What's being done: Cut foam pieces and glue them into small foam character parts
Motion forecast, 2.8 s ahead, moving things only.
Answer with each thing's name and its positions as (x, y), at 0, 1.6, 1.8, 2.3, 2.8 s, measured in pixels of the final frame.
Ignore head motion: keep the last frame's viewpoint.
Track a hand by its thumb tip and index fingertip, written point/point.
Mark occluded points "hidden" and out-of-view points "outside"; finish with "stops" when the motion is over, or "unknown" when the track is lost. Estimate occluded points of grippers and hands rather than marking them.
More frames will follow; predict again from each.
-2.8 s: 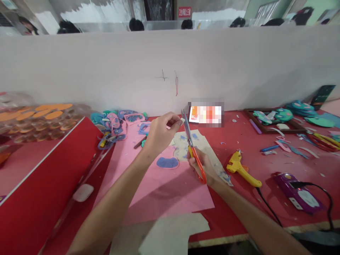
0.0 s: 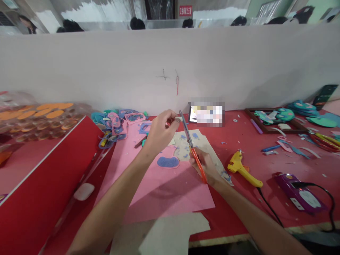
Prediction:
right hand: (187, 156)/(197, 161) (191, 157)/(187, 163) (191, 158)/(185, 163) (195, 157)/(185, 164) (196, 156)/(187, 162)

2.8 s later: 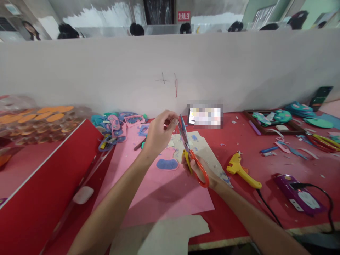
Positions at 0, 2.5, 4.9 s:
left hand: (175, 121)/(178, 121) (180, 125)/(180, 130) (181, 123)/(179, 130)

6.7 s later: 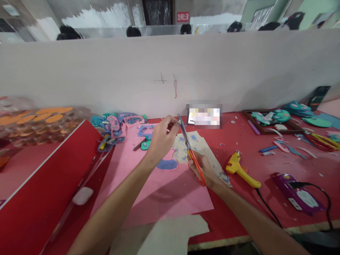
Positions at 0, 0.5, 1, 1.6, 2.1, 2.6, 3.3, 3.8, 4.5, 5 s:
small white foam piece: (178, 122) (176, 120) (175, 120) (178, 122) (181, 124) (181, 125) (181, 125) (177, 120) (179, 125) (181, 129)
left hand: (177, 125)/(178, 129) (175, 124)/(176, 127) (173, 122)/(175, 126) (175, 124)/(177, 126) (178, 125)/(179, 129) (179, 126)/(179, 130) (178, 126)/(179, 129) (176, 124)/(177, 127) (175, 132)/(173, 132) (182, 130)/(177, 132)

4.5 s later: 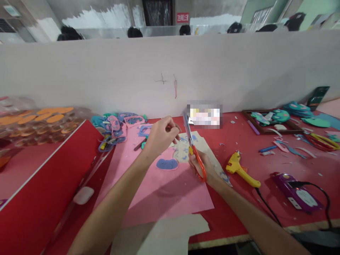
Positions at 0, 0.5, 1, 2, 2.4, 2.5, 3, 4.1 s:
left hand: (175, 131)/(174, 132) (183, 130)/(177, 131) (180, 127)/(180, 125) (180, 126)/(181, 126) (179, 126)/(179, 129) (179, 125)/(179, 129) stops

